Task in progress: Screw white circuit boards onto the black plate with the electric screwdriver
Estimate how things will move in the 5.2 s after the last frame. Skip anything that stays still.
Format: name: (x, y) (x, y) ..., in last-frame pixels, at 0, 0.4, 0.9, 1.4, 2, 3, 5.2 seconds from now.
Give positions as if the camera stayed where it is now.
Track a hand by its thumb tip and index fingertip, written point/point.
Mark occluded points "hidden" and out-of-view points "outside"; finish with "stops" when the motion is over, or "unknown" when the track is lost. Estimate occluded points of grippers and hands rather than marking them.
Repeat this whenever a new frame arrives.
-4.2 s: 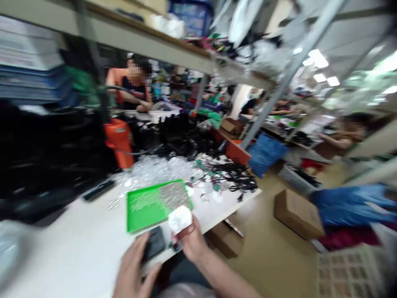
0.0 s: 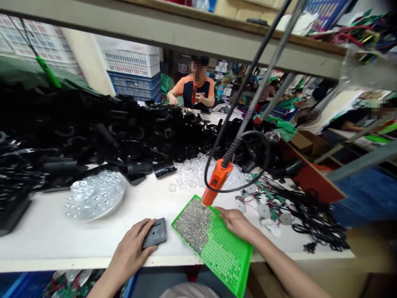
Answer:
green tray of screws: (213, 243) (204, 223) (195, 201) stops
black square plate: (154, 233) (155, 244) (209, 241) (210, 233) (208, 236) (208, 236) hidden
left hand: (152, 242)/(155, 221) (152, 255)/(154, 230) (209, 252)/(210, 228) (189, 220)/(188, 216) (187, 220)/(184, 219) (210, 235)/(211, 238) unknown

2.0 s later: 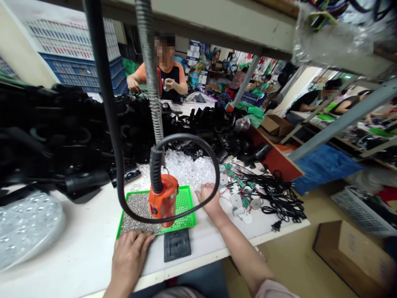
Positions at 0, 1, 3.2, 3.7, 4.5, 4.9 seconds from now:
white circuit board with wires and cord: hidden hidden hidden hidden (259, 232) (232, 274)
clear plastic lens: hidden (167, 252) hidden hidden (175, 247) (175, 247)
left hand: (151, 235)/(149, 233) (173, 251)/(178, 250) unknown
right hand: (197, 191)/(202, 190) (181, 261)/(175, 247) (258, 153)/(256, 153) (396, 102)/(373, 102) (373, 255)/(351, 242) outside/(227, 246)

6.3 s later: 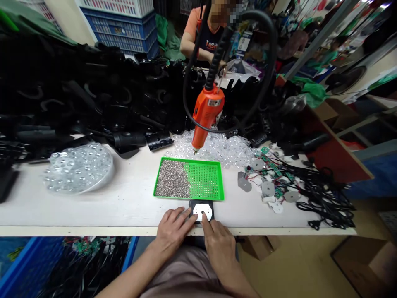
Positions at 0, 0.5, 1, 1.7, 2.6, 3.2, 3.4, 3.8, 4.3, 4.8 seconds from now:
orange electric screwdriver: (207, 115) (207, 115) (207, 115) (207, 115) (207, 115) (276, 160) (270, 185) (248, 184) (270, 178) (282, 189)
left hand: (192, 223)/(195, 216) (189, 222)/(199, 214) (190, 222)/(199, 215) (190, 223)/(199, 216) (191, 215)/(198, 204) (205, 212)/(206, 202) (205, 212)/(205, 202) (205, 212)/(205, 203) (207, 214)/(205, 200) (206, 216)/(210, 214)
right hand: (211, 226)/(203, 215) (219, 225)/(214, 216) (200, 236)/(197, 236) (211, 214)/(204, 206) (215, 167)/(242, 132) (242, 169)/(241, 153) (252, 191)/(238, 169) (231, 193)/(220, 175) (249, 190)/(230, 168) (269, 211)/(229, 177)

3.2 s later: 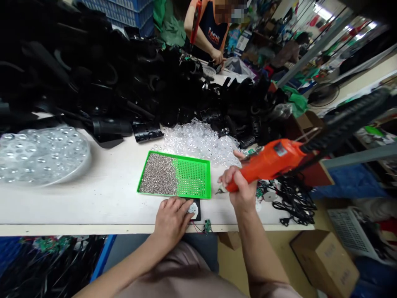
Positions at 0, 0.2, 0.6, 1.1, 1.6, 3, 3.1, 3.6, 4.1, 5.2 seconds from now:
orange electric screwdriver: (264, 164) (254, 186) (233, 183) (253, 180) (263, 198) (238, 199) (239, 199) (236, 202) (246, 213) (272, 193)
left hand: (192, 211)/(193, 201) (192, 211)/(192, 201) (192, 211)/(192, 202) (193, 213)/(193, 199) (193, 216)/(196, 213) (191, 211)/(193, 203) stops
right hand: (235, 173)/(234, 155) (242, 194)/(229, 170) (221, 195)/(210, 175) (240, 194)/(222, 170) (262, 219)/(223, 180) (230, 215)/(210, 184) (228, 216)/(210, 185) (223, 216)/(208, 190) (231, 216)/(211, 190) (255, 206)/(229, 174)

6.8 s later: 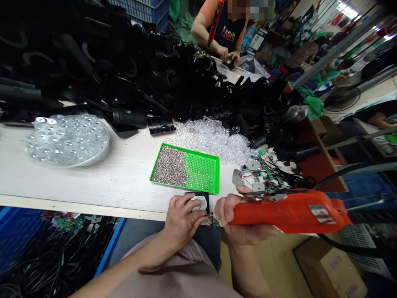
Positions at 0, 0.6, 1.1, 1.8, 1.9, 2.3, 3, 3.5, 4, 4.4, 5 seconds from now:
orange electric screwdriver: (287, 212) (253, 200) (294, 205) (292, 216) (292, 213) (253, 200) (276, 185) (246, 172) (281, 184) (241, 195) (236, 200)
left hand: (205, 215)/(207, 211) (199, 206)/(201, 196) (203, 210)/(207, 197) (205, 212)/(206, 204) (203, 209)/(204, 197) (200, 205)/(202, 196) (198, 204)/(203, 195) (187, 215)/(196, 212) (188, 215)/(196, 212) stops
right hand: (282, 235)/(242, 191) (242, 211)/(223, 185) (292, 222)/(251, 183) (286, 237)/(247, 191) (280, 231)/(246, 189) (242, 212)/(223, 184) (263, 193)/(245, 167) (238, 177)/(227, 163) (268, 196)/(239, 163) (225, 208)/(209, 180) (215, 211)/(201, 190)

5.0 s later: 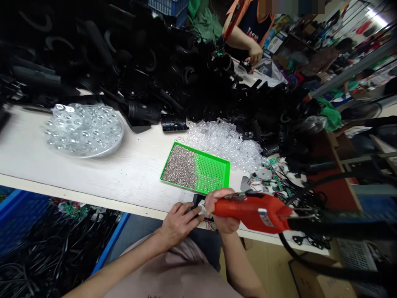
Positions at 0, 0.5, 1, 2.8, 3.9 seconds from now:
orange electric screwdriver: (251, 211) (318, 217) (259, 182) (256, 224) (242, 83)
white circuit board with wires and cord: (204, 208) (206, 208) (207, 208) (205, 212) (221, 210)
left hand: (198, 219)/(203, 216) (196, 218)/(203, 216) (196, 219)/(203, 215) (199, 221)/(205, 219) (198, 219)/(203, 199)
right hand: (234, 223)/(218, 197) (292, 221)/(264, 179) (254, 190)/(240, 169) (231, 226)/(208, 207) (226, 208)/(221, 202)

